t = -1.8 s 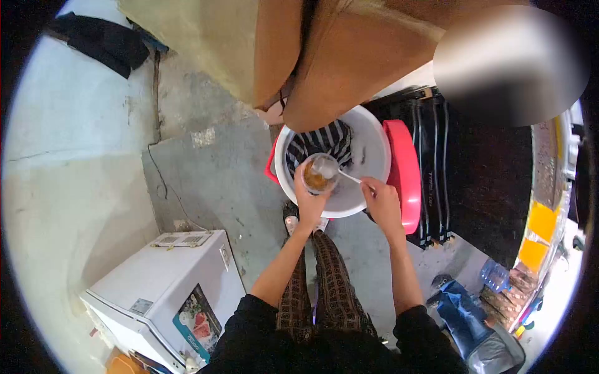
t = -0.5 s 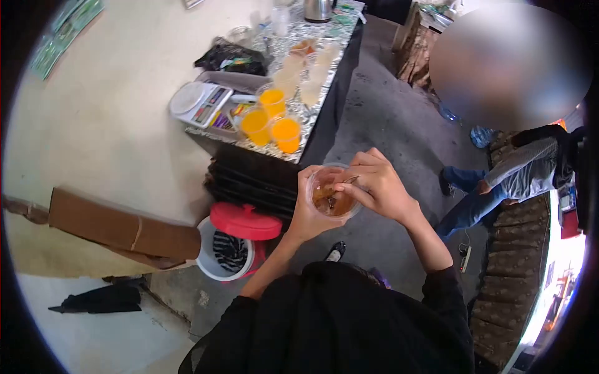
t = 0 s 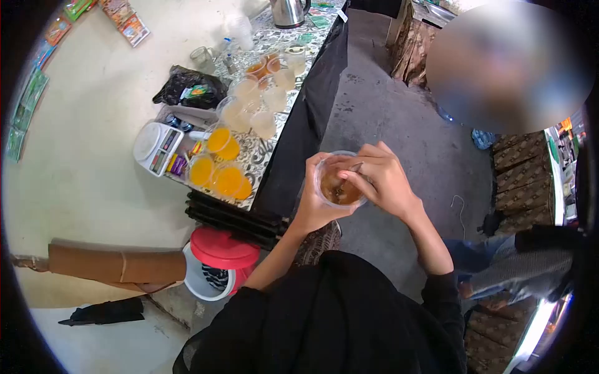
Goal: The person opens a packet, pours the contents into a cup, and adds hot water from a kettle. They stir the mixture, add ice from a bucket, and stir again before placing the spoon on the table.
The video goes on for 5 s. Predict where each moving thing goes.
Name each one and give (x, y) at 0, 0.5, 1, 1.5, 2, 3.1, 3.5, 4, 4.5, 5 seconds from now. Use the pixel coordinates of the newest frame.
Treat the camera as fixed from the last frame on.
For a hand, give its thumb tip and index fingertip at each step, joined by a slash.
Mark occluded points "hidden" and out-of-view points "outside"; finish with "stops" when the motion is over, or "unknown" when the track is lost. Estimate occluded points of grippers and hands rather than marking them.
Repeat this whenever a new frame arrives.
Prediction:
clear plastic cup of iced tea: (339, 180) (323, 115) (283, 145) (251, 154) stops
metal spoon: (348, 177) (320, 84) (284, 109) (252, 102) (245, 120) (263, 82) (323, 54) (369, 41) (330, 14) (312, 16)
left hand: (360, 207)/(333, 154) (348, 118)/(309, 88) (302, 129)/(261, 138) (265, 134)/(234, 152) (260, 134)/(229, 150) (285, 159)/(265, 163) (322, 127)/(312, 120) (365, 75)/(357, 68) (335, 39)/(328, 34) (297, 32)/(286, 32)
right hand: (342, 179)/(344, 172) (326, 100)/(325, 94) (294, 126)/(288, 126) (254, 121)/(249, 122) (242, 133)/(241, 131) (280, 78)/(276, 86) (346, 59)/(341, 62) (380, 52)/(375, 55) (338, 25)/(335, 24) (323, 23)/(317, 21)

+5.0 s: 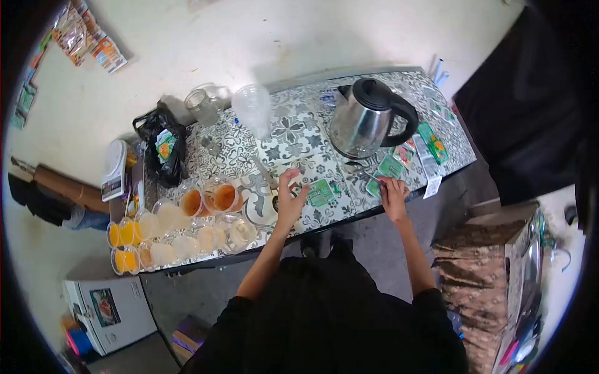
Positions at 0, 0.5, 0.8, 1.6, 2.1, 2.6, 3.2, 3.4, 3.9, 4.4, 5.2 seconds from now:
clear plastic cup: (251, 104) (251, 104) (250, 103) (293, 132) (303, 155) stops
green drink powder packet: (319, 193) (319, 193) (319, 193) (319, 193) (320, 193) (334, 185) (313, 131) (307, 133) (304, 134) (299, 134) (313, 126)
left hand: (308, 187)/(296, 171) (278, 114)/(232, 122) (261, 107)/(229, 105) (310, 164)/(257, 147) (323, 210)/(323, 195) (328, 187)/(326, 182) (300, 137)/(295, 124) (299, 139)/(292, 131) (297, 149)/(292, 145) (292, 145)/(288, 141) (302, 131)/(297, 123)
right hand: (382, 188)/(379, 179) (313, 136)/(310, 128) (257, 111)/(258, 109) (312, 153)/(308, 148) (328, 170)/(326, 157) (334, 194)/(334, 177) (319, 137)/(314, 134) (316, 137)/(312, 134) (315, 138)/(312, 131) (309, 136)/(308, 130) (317, 130)/(313, 130)

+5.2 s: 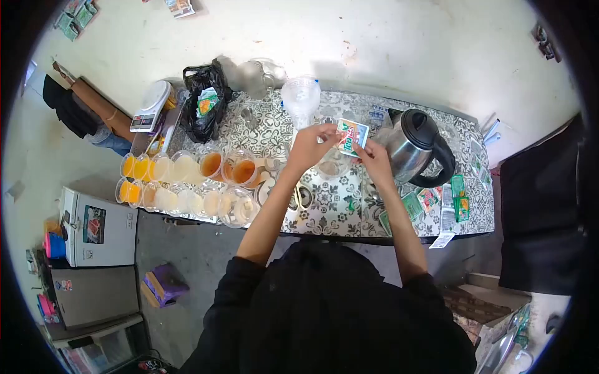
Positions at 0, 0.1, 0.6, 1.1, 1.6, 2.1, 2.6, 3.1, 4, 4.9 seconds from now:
green drink powder packet: (352, 137) (354, 135) (303, 118) (285, 155) (294, 161) stops
steel electric kettle: (413, 146) (413, 146) (413, 146) (405, 146) (396, 153) (388, 159) (386, 151) (387, 147) (389, 147) (401, 154)
left hand: (339, 138)/(337, 129) (344, 135)/(342, 126) (304, 119)/(299, 110) (288, 151)/(292, 144) (340, 187)/(303, 147) (345, 174)/(316, 142) (344, 173)/(317, 144) stops
right hand: (354, 143)/(351, 141) (356, 144)/(352, 142) (412, 173)/(426, 157) (434, 157)/(446, 157) (425, 148)/(435, 121) (393, 147)/(392, 117) (388, 138)/(384, 108) (388, 134)/(384, 104) (390, 132)/(388, 102) (420, 146)/(426, 118)

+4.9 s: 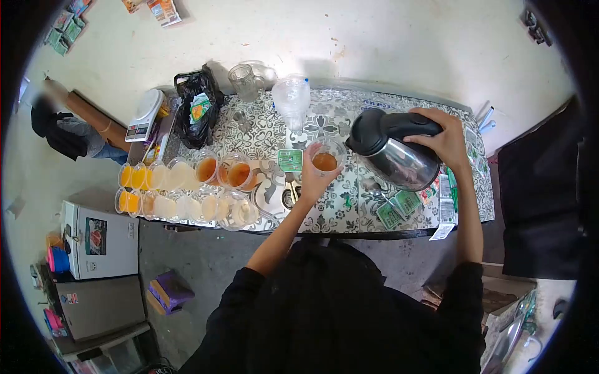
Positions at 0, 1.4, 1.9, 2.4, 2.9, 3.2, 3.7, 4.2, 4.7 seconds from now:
metal spoon: (386, 199) (386, 199) (386, 199) (386, 199) (399, 192) (358, 155) (345, 160) (354, 127) (362, 131)
clear plastic cup: (327, 157) (325, 159) (324, 154) (327, 163) (322, 148) (333, 161) (329, 161) (332, 137) (337, 137)
steel electric kettle: (393, 148) (382, 144) (397, 143) (406, 145) stops
left hand: (341, 169)/(315, 142) (342, 168)/(316, 142) (341, 166)/(315, 136) (342, 180)/(318, 141) (334, 171)/(318, 122) (346, 186)/(331, 133) (344, 184)/(331, 130) (353, 158)/(338, 103) (358, 160)/(343, 103)
right hand: (412, 138)/(417, 110) (382, 133)/(376, 102) (422, 136)/(432, 118) (441, 169)/(452, 166) (405, 192)/(405, 188) (385, 157)/(386, 144) (345, 164)/(342, 157) (355, 129)/(357, 124) (362, 127)/(365, 117)

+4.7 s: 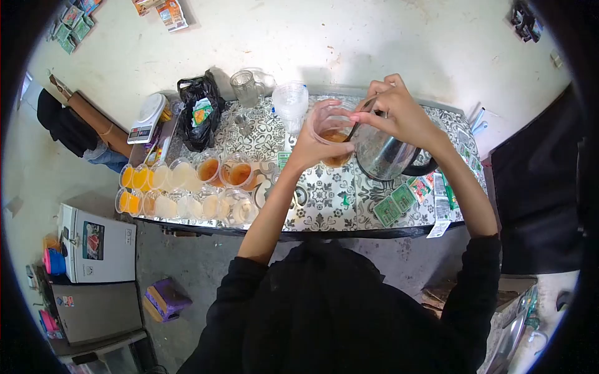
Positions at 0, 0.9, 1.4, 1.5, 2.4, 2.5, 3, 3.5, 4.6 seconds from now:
metal spoon: (357, 124) (348, 149) (342, 173) (343, 176) (350, 197) (352, 190) (349, 188) (344, 192) (342, 211)
clear plastic cup: (334, 132) (339, 153) (335, 181) (335, 183) (344, 193) (344, 194) (341, 193) (338, 193) (338, 203)
left hand: (354, 152)/(339, 102) (358, 175)/(340, 126) (356, 200)/(333, 154) (355, 200)/(330, 156) (363, 213)/(343, 169) (362, 215)/(343, 171) (359, 216)/(340, 167) (354, 215)/(335, 168) (354, 223)/(335, 179)
right hand: (357, 120)/(359, 113) (348, 156)/(345, 151) (344, 186)/(344, 178) (350, 187)/(350, 179) (356, 210)/(354, 201) (356, 206)/(354, 197) (350, 210)/(351, 202) (348, 207)/(344, 200) (352, 224)/(346, 217)

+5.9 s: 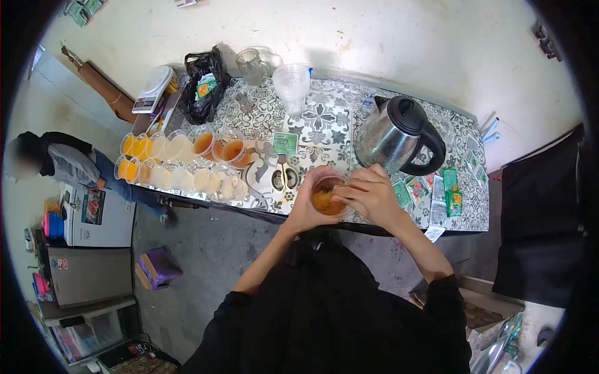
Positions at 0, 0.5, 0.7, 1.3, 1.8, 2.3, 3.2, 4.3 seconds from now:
metal spoon: (337, 191) (296, 217) (243, 236) (118, 231) (96, 196) (115, 164) (160, 157) (162, 159)
clear plastic cup: (329, 194) (294, 219) (248, 239) (123, 255) (90, 222) (84, 189) (118, 145) (123, 148)
left hand: (345, 215)/(330, 167) (314, 240)/(295, 193) (266, 262)/(250, 218) (133, 257)/(117, 247) (95, 219)/(86, 219) (88, 190)/(82, 186) (119, 149)/(118, 141) (124, 153)/(124, 143)
right hand: (340, 205)/(335, 196) (295, 234)/(292, 228) (258, 257)/(236, 255) (120, 215)/(120, 221) (100, 187)/(99, 190) (114, 172)/(116, 170) (157, 162)/(161, 160) (161, 158)/(163, 157)

